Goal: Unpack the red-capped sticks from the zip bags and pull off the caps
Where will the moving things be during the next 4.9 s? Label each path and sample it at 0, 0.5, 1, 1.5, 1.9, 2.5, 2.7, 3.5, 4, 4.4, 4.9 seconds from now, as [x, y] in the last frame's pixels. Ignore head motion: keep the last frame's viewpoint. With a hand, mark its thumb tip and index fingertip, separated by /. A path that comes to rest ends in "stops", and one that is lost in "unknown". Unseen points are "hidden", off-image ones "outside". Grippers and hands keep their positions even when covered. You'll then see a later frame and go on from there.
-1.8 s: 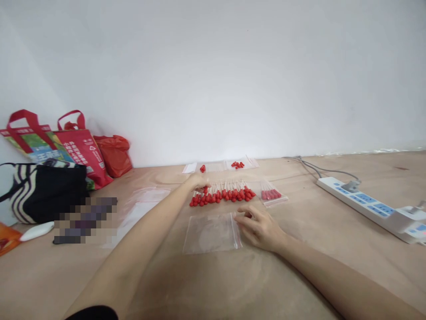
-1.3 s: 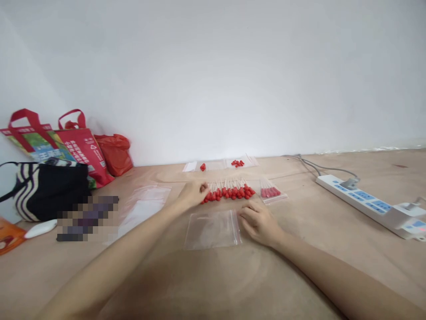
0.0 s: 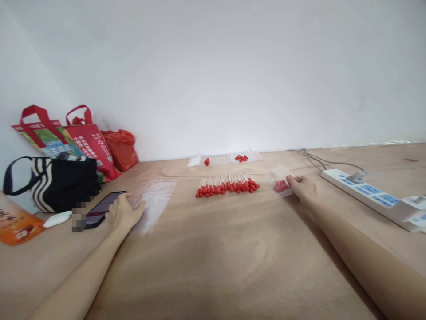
clear zip bag: [281, 182] [229, 235] [227, 225] [230, 228] [230, 228] [230, 229] [230, 229] [230, 229] [229, 228] [224, 231] [223, 231]
bunch of red-capped sticks: [281, 186] [241, 238] [232, 225] [233, 228] [234, 228] [234, 228] [234, 228] [234, 228] [232, 228] [230, 228] [229, 226]
left hand: [144, 200]/[132, 196] [212, 222]/[213, 204] [233, 236]/[236, 212] [239, 218]/[247, 215] [240, 218]/[246, 218] [239, 218]/[246, 215] [239, 218]/[246, 216] [239, 218]/[246, 215] [241, 218]/[244, 218] [240, 215]/[239, 221] [235, 212]/[237, 218]
right hand: [284, 179]/[287, 186] [236, 220]/[237, 216] [244, 220]/[242, 205] [242, 220]/[239, 203] [243, 227]/[240, 204] [243, 222]/[240, 204] [242, 222]/[240, 204] [244, 223]/[239, 204] [242, 225]/[238, 206] [242, 230]/[239, 205] [245, 225]/[244, 226]

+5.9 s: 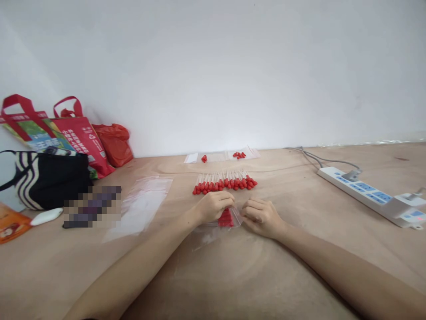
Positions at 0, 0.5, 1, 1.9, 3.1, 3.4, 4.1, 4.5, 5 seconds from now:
clear zip bag: [218, 226] [216, 228] [217, 228] [217, 222] [226, 214] [226, 214] [226, 214] [228, 209] [229, 210]
bunch of red-capped sticks: [225, 219] [226, 223] [225, 225] [225, 216] [229, 208] [231, 208] [247, 200] [259, 173] [234, 178]
left hand: [228, 203]/[233, 211] [234, 211]/[233, 214] [235, 217]/[228, 222] [229, 205]/[230, 212] [222, 213]/[228, 203] stops
right hand: [244, 215]/[244, 220] [241, 216]/[242, 221] [237, 221]/[242, 225] [242, 218]/[242, 222] [234, 223]/[231, 206] [235, 216]/[236, 207] [251, 203]/[251, 196] [264, 174]/[267, 170] [233, 179]/[229, 175]

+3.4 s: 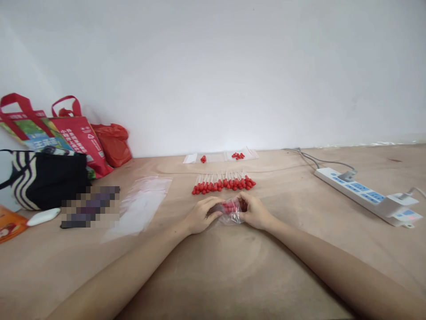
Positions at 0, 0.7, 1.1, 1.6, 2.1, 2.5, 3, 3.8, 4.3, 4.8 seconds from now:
clear zip bag: [225, 213] [225, 214] [227, 209] [228, 209] [228, 210] [229, 218] [229, 216] [225, 218] [160, 187] [144, 199]
bunch of red-capped sticks: [230, 208] [246, 200] [258, 173] [233, 179] [246, 183] stops
red-capped stick: hidden [226, 205] [227, 201] [227, 202] [227, 202] [231, 207] [245, 200] [257, 183] stops
left hand: [221, 213]/[226, 203] [221, 213]/[225, 205] [220, 214]/[225, 203] [220, 215]/[225, 204] [220, 216]/[226, 205] [221, 222]/[229, 210] [220, 224]/[228, 209] [221, 209]/[217, 203] [162, 184]/[156, 183] [172, 189]/[170, 183]
right hand: [234, 216]/[235, 207] [250, 203]/[250, 196] [263, 174]/[266, 171] [232, 180]/[228, 175] [243, 187]/[241, 183] [238, 209]/[238, 208] [251, 198]/[251, 199] [259, 187]/[257, 182] stops

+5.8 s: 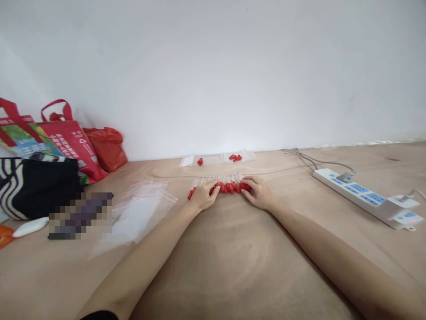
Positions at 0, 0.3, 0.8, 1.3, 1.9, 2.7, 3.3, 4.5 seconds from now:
thin clear stick: hidden [214, 179] [220, 202] [226, 211] [222, 207] [224, 211] [227, 201] [220, 206]
red cap: hidden [208, 183] [213, 206] [220, 211] [218, 208] [218, 211] [201, 204] hidden
left hand: [219, 189]/[222, 182] [213, 182]/[217, 179] [206, 213]/[213, 210] [212, 216]/[220, 213] [219, 211]/[223, 207] [214, 210]/[219, 212] [200, 206]/[205, 199] [214, 190]/[208, 190]
right hand: [243, 190]/[240, 183] [243, 193]/[241, 181] [234, 212]/[231, 195] [231, 213]/[229, 212] [224, 211]/[221, 208] [229, 211]/[228, 212] [235, 204]/[228, 198] [241, 203]/[242, 207]

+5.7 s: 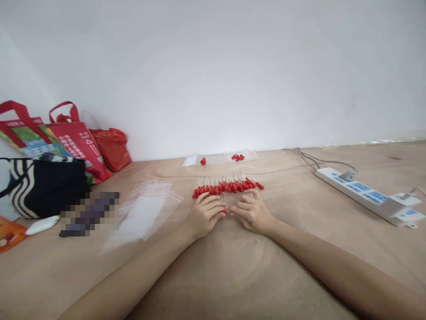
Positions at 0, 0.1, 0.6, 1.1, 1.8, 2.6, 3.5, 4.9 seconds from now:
thin clear stick: [229, 212] [229, 214] [229, 217] [238, 204] [227, 204] stops
red cap: [223, 212] [222, 215] [222, 219] [199, 205] stops
thin clear stick: hidden hidden hidden hidden hidden hidden [231, 209] [236, 199]
red cap: hidden hidden hidden hidden hidden hidden [223, 209] [188, 196]
left hand: [225, 214]/[227, 212] [223, 214]/[225, 214] [220, 219]/[222, 223] [199, 207]/[203, 204] [202, 201]/[199, 198] [198, 190]/[196, 195] [217, 211]/[217, 211] [190, 200]/[194, 193]
right hand: [233, 213]/[229, 212] [234, 213]/[230, 214] [234, 217]/[232, 218] [245, 205]/[238, 202] [229, 204]/[229, 203] [243, 196]/[241, 196] [232, 211]/[230, 208] [242, 201]/[236, 199]

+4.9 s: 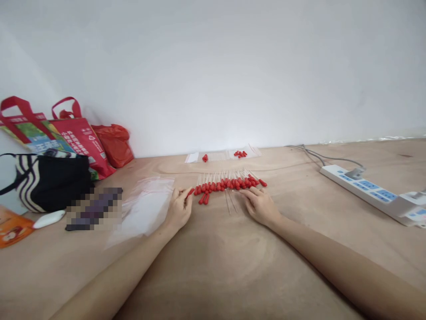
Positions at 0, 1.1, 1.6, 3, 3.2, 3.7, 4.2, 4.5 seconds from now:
red cap: [190, 192] [198, 199] hidden [186, 198] [186, 198] [186, 198] hidden hidden
thin clear stick: hidden hidden hidden [234, 205] [233, 209] [233, 210] [241, 196] [238, 200]
red cap: hidden hidden [196, 192] [229, 205] [227, 209] [226, 209] [193, 197] [197, 196]
left hand: [192, 196]/[196, 190] [197, 205]/[195, 201] [197, 197]/[195, 194] [229, 208]/[230, 206] [226, 209]/[229, 210] [221, 208]/[227, 210] [192, 198]/[196, 191] [199, 200]/[198, 195]
right hand: [244, 198]/[239, 196] [237, 200]/[231, 198] [240, 199]/[234, 198] [237, 206]/[233, 207] [237, 207]/[234, 209] [240, 207]/[237, 209] [246, 198]/[239, 195] [244, 198]/[240, 199]

